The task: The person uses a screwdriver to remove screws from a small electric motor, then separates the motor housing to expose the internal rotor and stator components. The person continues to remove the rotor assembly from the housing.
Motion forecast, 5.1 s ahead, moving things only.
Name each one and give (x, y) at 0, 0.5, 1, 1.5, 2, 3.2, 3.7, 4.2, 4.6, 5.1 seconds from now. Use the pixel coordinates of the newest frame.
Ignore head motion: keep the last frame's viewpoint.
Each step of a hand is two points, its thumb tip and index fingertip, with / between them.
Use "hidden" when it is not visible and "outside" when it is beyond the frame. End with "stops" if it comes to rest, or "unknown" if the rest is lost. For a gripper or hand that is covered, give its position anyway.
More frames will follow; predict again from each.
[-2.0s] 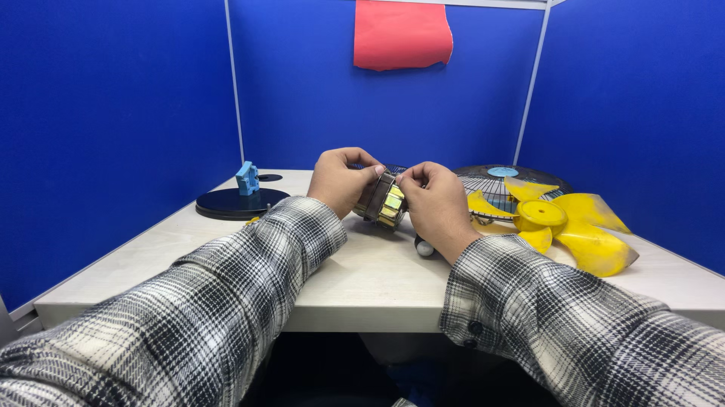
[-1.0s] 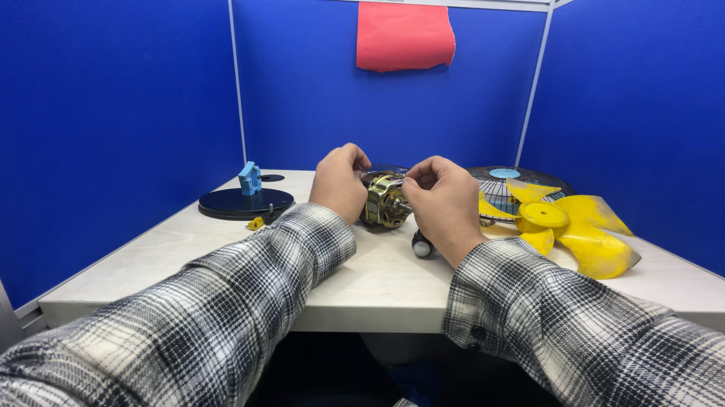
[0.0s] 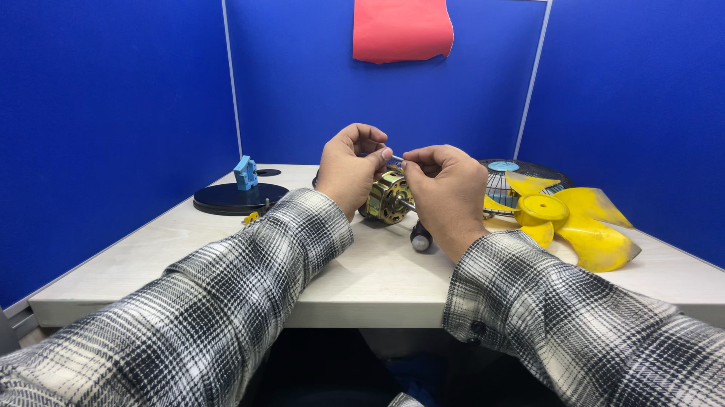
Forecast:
black and red screwdriver: (420, 236) (420, 236) (420, 236) (420, 236) (420, 236) (420, 236) (420, 236) (420, 236) (424, 230) (430, 181)
left hand: (390, 152)/(384, 140) (391, 152)/(385, 148) (393, 156)/(387, 141) (392, 151)/(382, 130) (391, 158)/(376, 129) (399, 170)/(388, 134) (399, 172)/(389, 139) (405, 208)/(362, 149) (390, 199)/(363, 164) (391, 190)/(367, 157)
right hand: (407, 161)/(408, 159) (409, 162)/(410, 160) (409, 165)/(406, 166) (409, 165)/(403, 167) (410, 165)/(403, 167) (417, 161)/(409, 164) (417, 163)/(408, 166) (468, 208)/(470, 209) (417, 205)/(436, 215) (434, 186)/(437, 186)

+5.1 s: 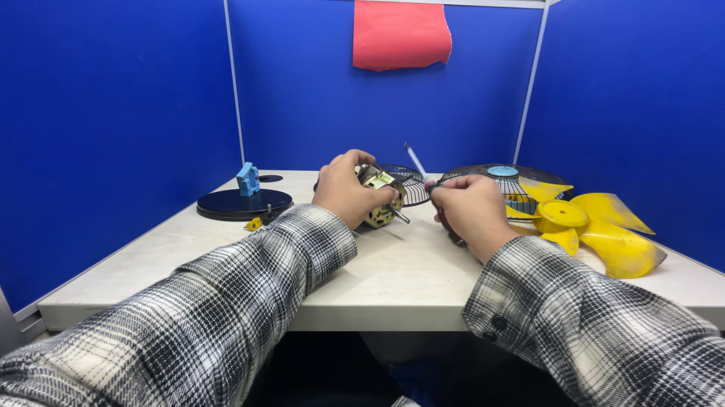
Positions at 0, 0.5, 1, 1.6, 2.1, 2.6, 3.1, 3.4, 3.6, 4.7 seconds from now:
black and red screwdriver: (432, 188) (437, 185) (438, 210) (433, 209) (434, 209) (432, 212) (445, 217) (438, 227) (442, 214) (448, 195)
right hand: (435, 192)/(438, 192) (441, 194)/(439, 179) (443, 202)/(415, 216) (440, 207)/(418, 208) (440, 208)/(417, 206) (431, 204)/(406, 220) (450, 200)/(424, 224) (430, 219)/(426, 228) (452, 202)/(444, 207) (466, 189)/(474, 180)

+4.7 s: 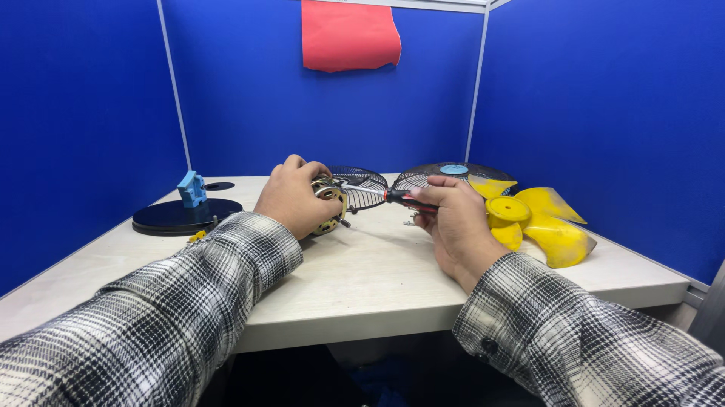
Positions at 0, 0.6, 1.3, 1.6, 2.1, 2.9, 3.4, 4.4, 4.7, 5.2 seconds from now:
right hand: (421, 189)/(429, 180) (419, 183)/(429, 191) (417, 184)/(426, 189) (422, 183)/(419, 194) (411, 189)/(410, 203) (416, 199)/(418, 189) (421, 173)/(415, 202) (419, 178)/(422, 194) (411, 176)/(418, 193) (423, 189)/(430, 181)

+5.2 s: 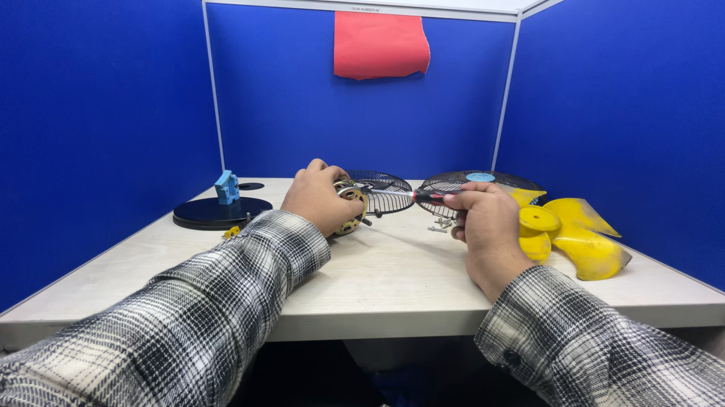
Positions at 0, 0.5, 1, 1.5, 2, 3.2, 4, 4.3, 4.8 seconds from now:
brass-colored electric motor: (348, 207) (349, 206) (368, 213) stops
black and red screwdriver: (427, 197) (402, 227) (399, 243) stops
left hand: (360, 207)/(343, 184) (362, 206)/(342, 173) (380, 218)/(366, 186) (378, 215)/(367, 174) (375, 218)/(365, 185) (378, 217)/(367, 185) (380, 216)/(368, 175) (381, 216)/(372, 189) (380, 216)/(368, 184)
right hand: (450, 198)/(459, 190) (403, 242)/(404, 234) (385, 191)/(389, 201) stops

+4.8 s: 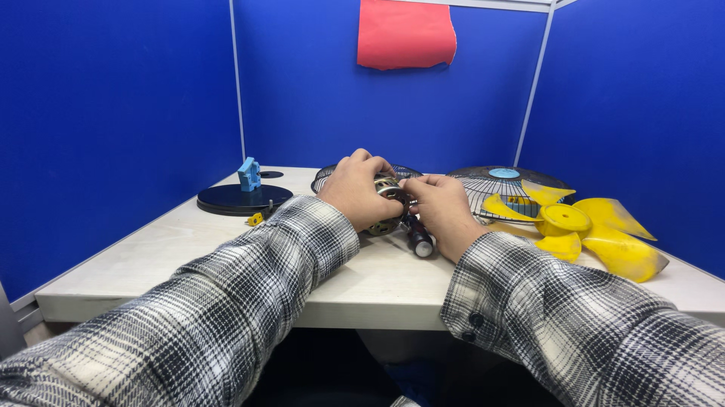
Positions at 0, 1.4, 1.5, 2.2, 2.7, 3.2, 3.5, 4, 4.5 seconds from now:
left hand: (397, 209)/(385, 177) (394, 204)/(385, 178) (393, 206)/(385, 179) (389, 214)/(405, 183) (400, 197)/(394, 158) (399, 179)/(402, 176) (390, 175)/(390, 175) (389, 176)/(387, 174) (399, 173)/(396, 171)
right hand: (404, 184)/(402, 192) (410, 185)/(407, 193) (415, 183)/(412, 187) (412, 185)/(409, 186) (419, 175)/(408, 177) (411, 178)/(407, 182) (420, 178)/(412, 176) (410, 180)/(402, 177) (409, 179)/(401, 183)

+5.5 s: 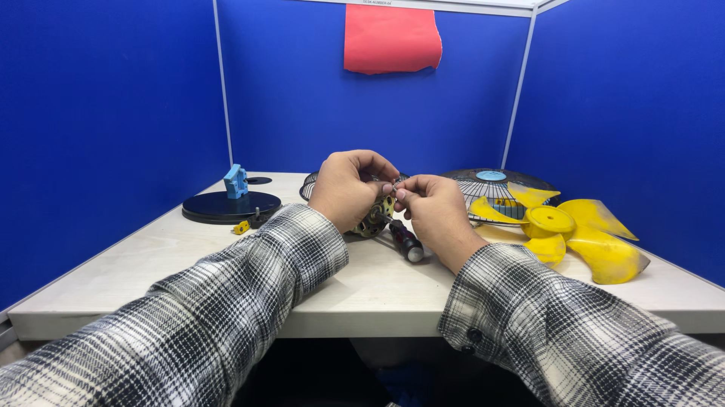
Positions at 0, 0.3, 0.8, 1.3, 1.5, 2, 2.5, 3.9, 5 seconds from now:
long silver screw: (395, 189) (394, 188) (397, 187) (400, 183) (397, 186) (401, 185) (412, 176) hidden hidden
left hand: (392, 186)/(397, 178) (392, 180)/(398, 167) (390, 180)/(395, 158) (390, 186)/(392, 155) (392, 186)/(393, 158) (397, 180)/(387, 162) (391, 179)/(390, 162) (392, 185)/(340, 179) (375, 169)/(373, 184)
right hand: (396, 189)/(391, 193) (396, 193)/(393, 200) (403, 186)/(396, 191) (405, 183)/(399, 187) (403, 185)/(397, 190) (401, 185)/(396, 190) (413, 180)/(408, 182) (364, 235)/(392, 212) (354, 225)/(394, 196)

